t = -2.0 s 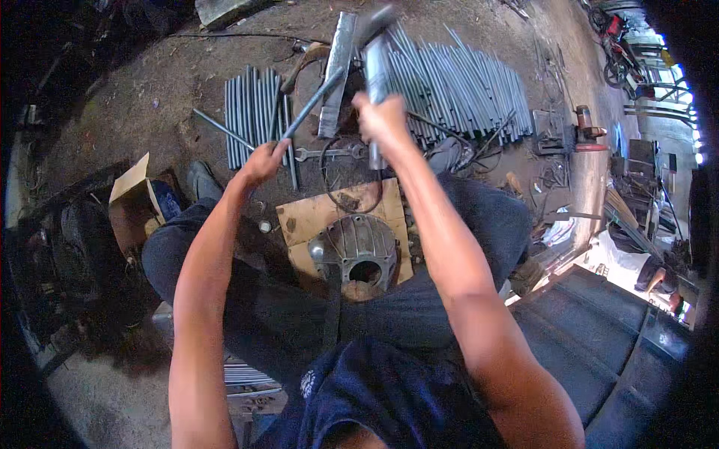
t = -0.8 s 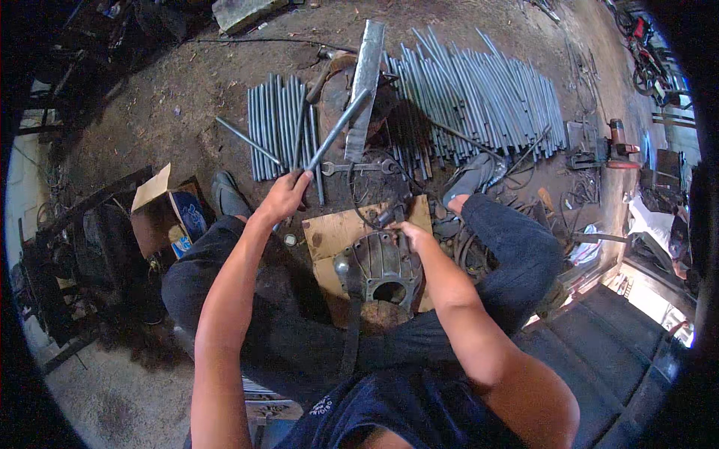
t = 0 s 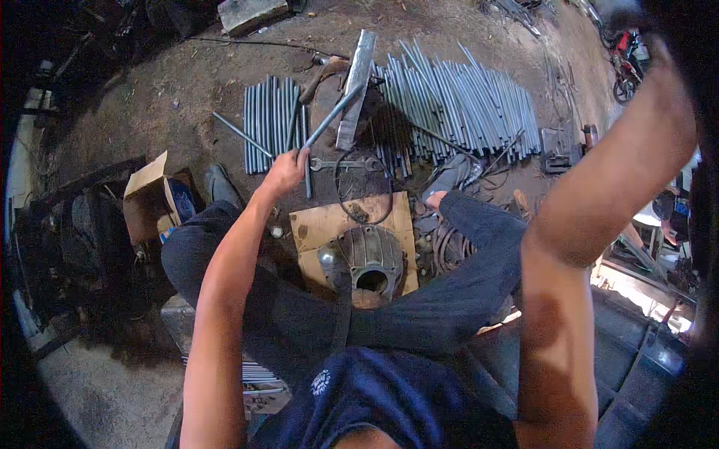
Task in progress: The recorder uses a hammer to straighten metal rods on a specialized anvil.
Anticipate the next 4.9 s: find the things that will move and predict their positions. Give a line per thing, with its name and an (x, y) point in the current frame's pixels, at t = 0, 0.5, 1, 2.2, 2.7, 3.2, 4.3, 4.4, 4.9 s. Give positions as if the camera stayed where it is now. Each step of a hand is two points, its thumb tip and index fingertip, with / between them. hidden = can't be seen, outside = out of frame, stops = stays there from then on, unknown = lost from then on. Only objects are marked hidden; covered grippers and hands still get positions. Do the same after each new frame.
ball-peen hammer with metal handle: (386, 172) (396, 130) (351, 208) hidden (401, 150) (355, 203) (377, 91) (379, 100) (394, 138)
gray metal rod: (327, 123) (322, 125) (298, 138) (340, 122) (308, 121) (303, 132) (317, 127) stops
left hand: (302, 153)/(294, 164) (306, 154)/(298, 165) (280, 170)/(278, 181) (318, 150)/(313, 164) (291, 154)/(288, 170) (281, 165)/(277, 174) (300, 157)/(294, 167) (302, 156)/(297, 165) (296, 156)/(290, 169)
right hand: (579, 57)/(570, 69) (380, 150)/(382, 155) (339, 215)/(339, 220) (661, 87)/(656, 89) (386, 163)/(390, 167) (350, 213)/(351, 215) (378, 98)/(384, 105) (363, 119)/(370, 128) (377, 152)/(385, 159)

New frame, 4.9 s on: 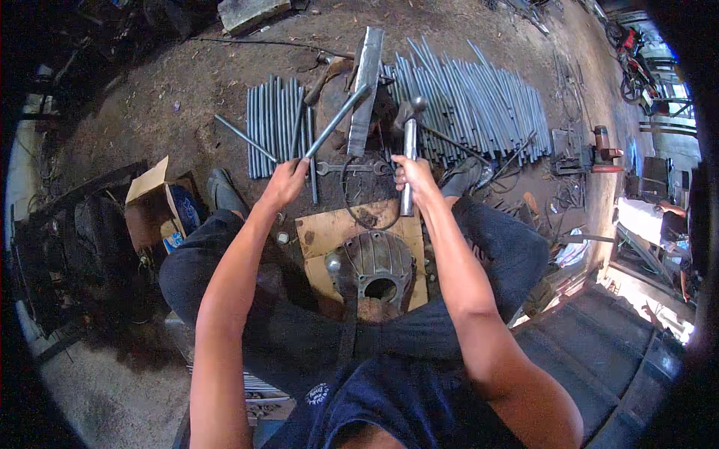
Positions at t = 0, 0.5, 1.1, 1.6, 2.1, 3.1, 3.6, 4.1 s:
ball-peen hammer with metal handle: (410, 141) (369, 203) (609, 63) (409, 110) (389, 192) (594, 49) (410, 115) (386, 191)
gray metal rod: (331, 128) (314, 139) (333, 129) (329, 146) (331, 133) (331, 126) (334, 121) (335, 119)
left hand: (306, 160)/(299, 173) (293, 173)/(284, 170) (315, 159)/(305, 169) (305, 178)/(297, 179) (305, 162)/(298, 179) (311, 159)/(302, 174) (307, 154)/(296, 175) (310, 152)/(302, 174)
right hand: (392, 156)/(401, 164) (362, 210)/(361, 211) (609, 6)/(599, 24) (392, 127)/(395, 136) (379, 197)/(379, 200) outside/(579, 16) (392, 135)/(402, 141) (376, 197)/(377, 202)

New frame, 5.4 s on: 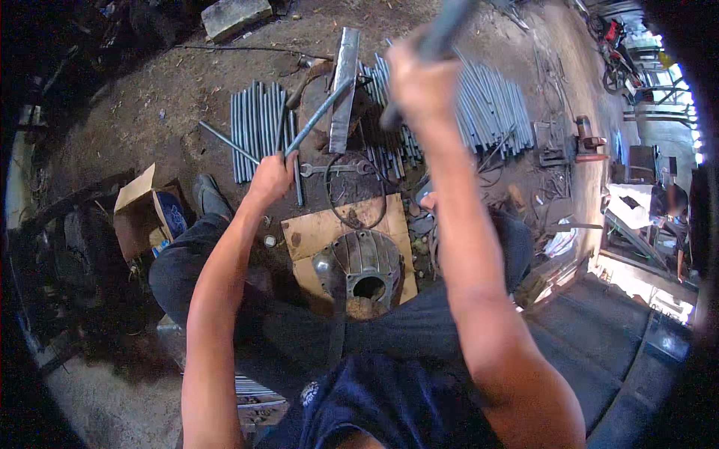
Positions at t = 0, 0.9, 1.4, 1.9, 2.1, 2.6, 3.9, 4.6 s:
ball-peen hammer with metal handle: (440, 36) (369, 211) (396, 161) (608, 8) (392, 109) (376, 189) (617, 52) (405, 153)
gray metal rod: (313, 122) (316, 121) (318, 120) (318, 120) (321, 119) (315, 122) (307, 122) (296, 124)
left hand: (295, 154)/(282, 168) (293, 152)/(279, 165) (294, 152)/(282, 163) (295, 151)/(282, 158) (297, 150)/(282, 162) (287, 149)/(277, 166) (285, 145)/(273, 168) (278, 151)/(266, 171)
right hand: (439, 37)/(443, 42) (361, 219)/(357, 223) (388, 177)/(393, 177) unknown

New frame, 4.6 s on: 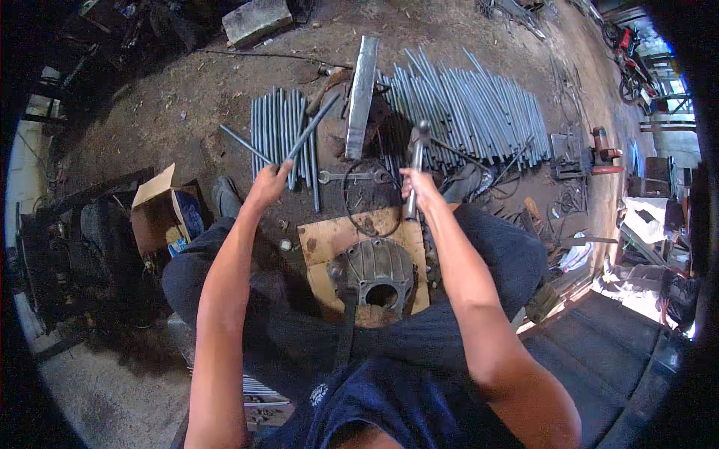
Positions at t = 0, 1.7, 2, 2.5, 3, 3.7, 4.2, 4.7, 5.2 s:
ball-peen hammer with metal handle: (416, 162) (389, 117) (435, 111) (409, 198) (393, 221) (386, 222) (391, 210) hidden (434, 173)
gray metal rod: (308, 132) (358, 203) (324, 181) (257, 142) (314, 112) (326, 126) (328, 131) (332, 129) (322, 129)
left hand: (290, 159)/(279, 178) (320, 177)/(309, 178) (292, 198)/(277, 197) (227, 169)/(210, 175) (285, 138)/(275, 139) (300, 159)/(287, 161) (307, 164)/(294, 168) stops
right hand: (401, 168)/(406, 173) (389, 137)/(399, 142) (427, 142)/(439, 144) (399, 207)/(402, 209) (391, 228)/(386, 232) (382, 226)/(381, 232) (387, 216)/(388, 218) unknown

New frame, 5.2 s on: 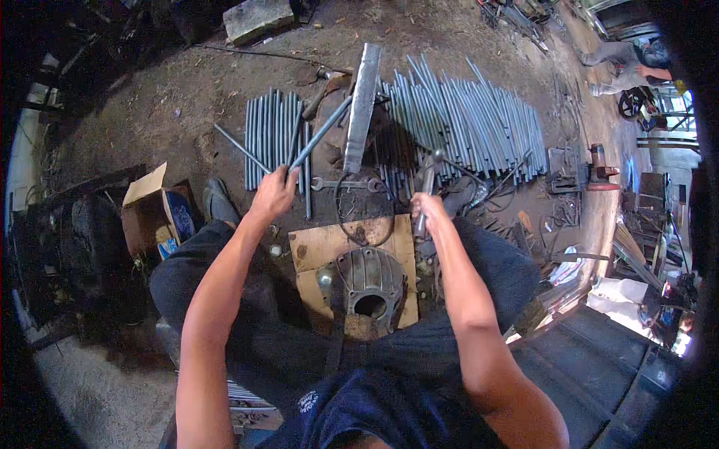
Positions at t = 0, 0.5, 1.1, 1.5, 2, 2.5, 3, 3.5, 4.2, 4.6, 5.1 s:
ball-peen hammer with metal handle: (427, 187) (380, 225) (397, 217) (641, 48) (413, 133) (381, 223) (389, 207) (626, 42) (391, 221) (376, 227) (447, 131)
gray metal rod: (316, 139) (316, 139) (331, 139) (330, 139) (324, 142) (330, 145) (322, 148) (333, 139) stops
left hand: (297, 170)/(287, 178) (299, 174)/(292, 177) (303, 175)/(294, 180) (310, 173)/(299, 176) (302, 174)/(290, 180) (311, 178)/(299, 183) (303, 179)/(293, 190) (313, 169)/(302, 178) (310, 167)/(300, 173) (312, 169)/(299, 179) (309, 168)/(301, 182)
right hand: (411, 196)/(414, 199) (369, 236)/(372, 240) (381, 220)/(381, 224) unknown

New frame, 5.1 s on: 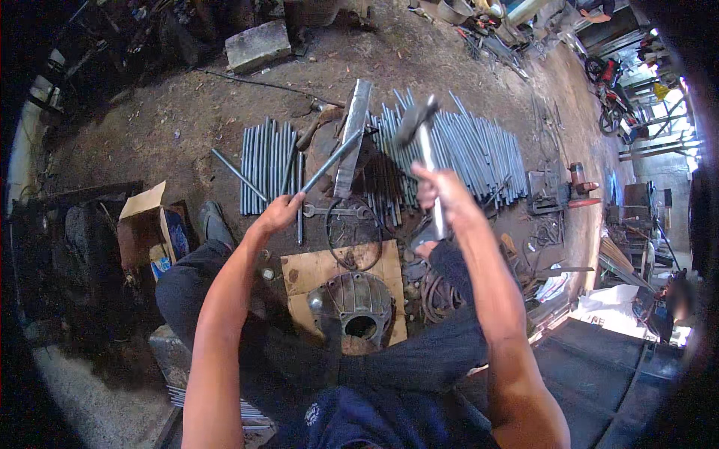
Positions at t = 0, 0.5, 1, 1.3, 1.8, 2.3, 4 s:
ball-peen hammer with metal handle: (428, 157) (407, 133) (379, 245) (364, 258) (384, 225) (573, 72) hidden
gray metal rod: (325, 168) (319, 166) (320, 165) (324, 174) (313, 178) (325, 168) (319, 164)
right hand: (414, 167)/(420, 174) (380, 148)/(386, 159) (373, 255)/(375, 260) (355, 272)/(357, 276) (378, 230)/(382, 234) (545, 42)/(532, 64) unknown

